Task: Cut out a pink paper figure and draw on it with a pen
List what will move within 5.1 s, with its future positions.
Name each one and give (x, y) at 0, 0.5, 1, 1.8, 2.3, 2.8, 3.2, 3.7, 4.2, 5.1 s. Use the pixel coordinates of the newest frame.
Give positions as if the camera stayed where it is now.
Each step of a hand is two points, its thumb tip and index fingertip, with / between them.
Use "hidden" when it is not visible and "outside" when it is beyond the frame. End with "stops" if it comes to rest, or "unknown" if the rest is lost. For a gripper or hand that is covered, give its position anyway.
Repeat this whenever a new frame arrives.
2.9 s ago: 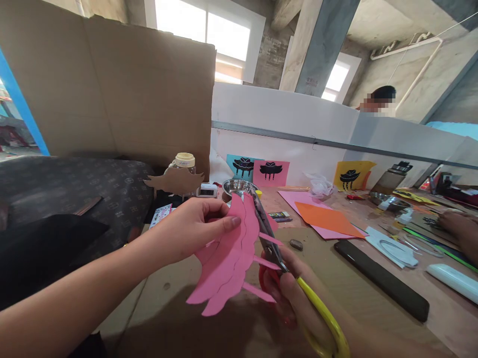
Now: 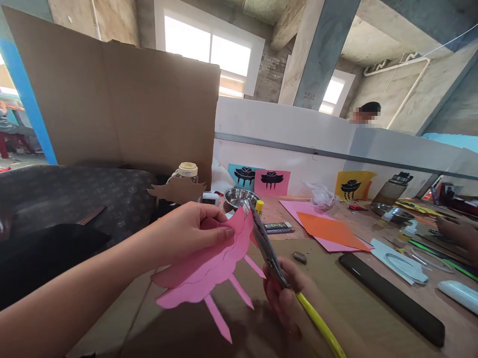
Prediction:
pink paper figure: (208, 266) (207, 268) (204, 264) (206, 304) (235, 302) (253, 300) (252, 305) (229, 324) stops
scissors with red and yellow handles: (284, 282) (285, 283) (283, 280) (284, 262) (287, 276) (287, 286) stops
yellow glue stick: (259, 208) (259, 208) (259, 208) (259, 208) (259, 208) (259, 208) (266, 211) (295, 198) (274, 206) (269, 213)
left hand: (238, 231)/(222, 243) (237, 234)/(221, 245) (232, 231)/(218, 242) (237, 269)/(230, 277) unknown
right hand: (278, 291)/(265, 282) (273, 290)/(263, 278) (271, 287)/(263, 279) (270, 272)/(268, 258) (297, 294)/(285, 274) (296, 274)/(286, 269) (255, 214)/(260, 198) (288, 185)/(280, 187) (269, 200)/(268, 196) (257, 243)/(251, 237)

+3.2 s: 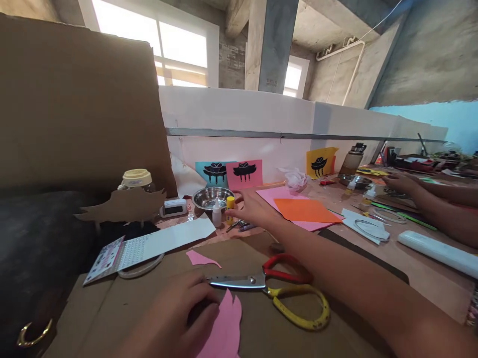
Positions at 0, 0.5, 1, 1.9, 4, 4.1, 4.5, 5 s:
pink paper figure: (224, 328) outside stops
scissors with red and yellow handles: (267, 285) (267, 285) (267, 285) (267, 285) (267, 285) (267, 285) (256, 279) (266, 278)
yellow glue stick: (230, 209) (262, 187) (246, 199) (240, 208) stops
left hand: (216, 302)/(221, 315) (215, 302)/(218, 315) (214, 305)/(217, 316) (196, 269)/(203, 252) (204, 278)/(212, 276) (203, 276)/(211, 272) (195, 270)/(200, 270) (211, 285)/(213, 272)
right hand: (225, 213)/(230, 193) (255, 173)/(249, 178) (241, 193)/(240, 190) (227, 248)/(220, 242) unknown

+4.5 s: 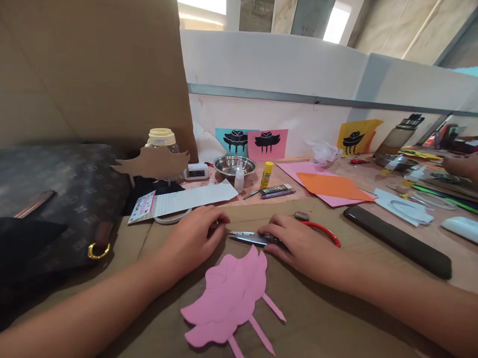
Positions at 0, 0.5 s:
left hand: (223, 224)/(227, 225) (238, 239)/(238, 229)
right hand: (266, 246)/(258, 237) (284, 246)/(269, 237)

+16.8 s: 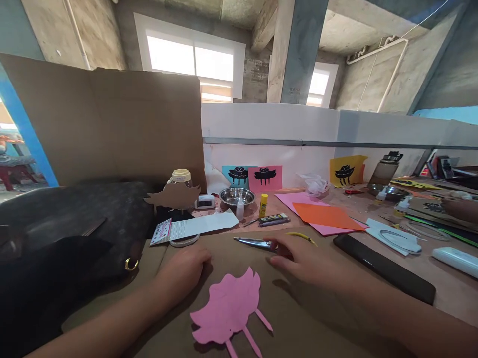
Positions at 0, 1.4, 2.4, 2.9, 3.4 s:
pink paper figure: (229, 307) (220, 312) (234, 288) (241, 255) (239, 257)
left hand: (194, 265)/(200, 273) (213, 251)/(213, 259) (213, 243)/(213, 256) (222, 255)/(219, 266) (222, 254)/(219, 266)

